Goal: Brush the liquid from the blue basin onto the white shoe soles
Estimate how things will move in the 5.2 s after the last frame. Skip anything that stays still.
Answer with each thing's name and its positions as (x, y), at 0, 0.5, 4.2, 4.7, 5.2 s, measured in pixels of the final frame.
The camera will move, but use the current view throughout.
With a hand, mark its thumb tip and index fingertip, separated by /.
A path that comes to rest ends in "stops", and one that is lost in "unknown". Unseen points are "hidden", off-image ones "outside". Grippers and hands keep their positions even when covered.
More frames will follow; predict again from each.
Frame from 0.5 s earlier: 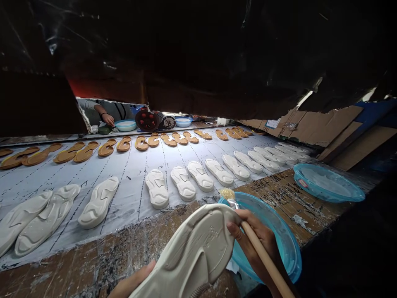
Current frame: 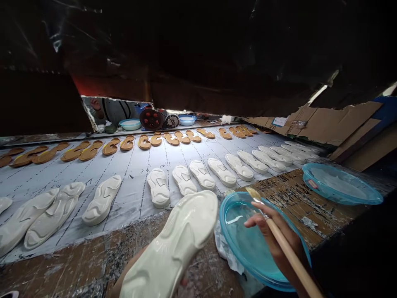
wooden-handled brush: (282, 242) (279, 234) hidden hidden (262, 233)
white shoe sole: (180, 255) (174, 255) (154, 238) (80, 203) (80, 203)
white shoe sole: (184, 180) (184, 180) (184, 180) (184, 180) (161, 184)
right hand: (258, 221)/(252, 208) (251, 235)/(252, 243) unknown

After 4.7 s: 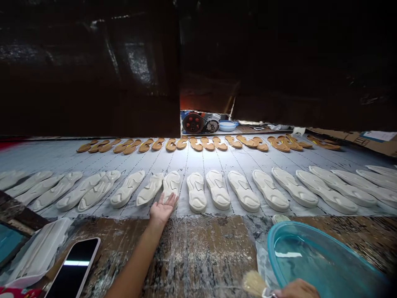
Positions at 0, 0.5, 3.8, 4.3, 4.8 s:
white shoe sole: (196, 191) (199, 189) (221, 250) (218, 246) (205, 220)
left hand: (162, 189)/(168, 188) (194, 186)/(194, 185) (201, 243)/(239, 263) (204, 238)/(226, 246) (192, 227)/(207, 222)

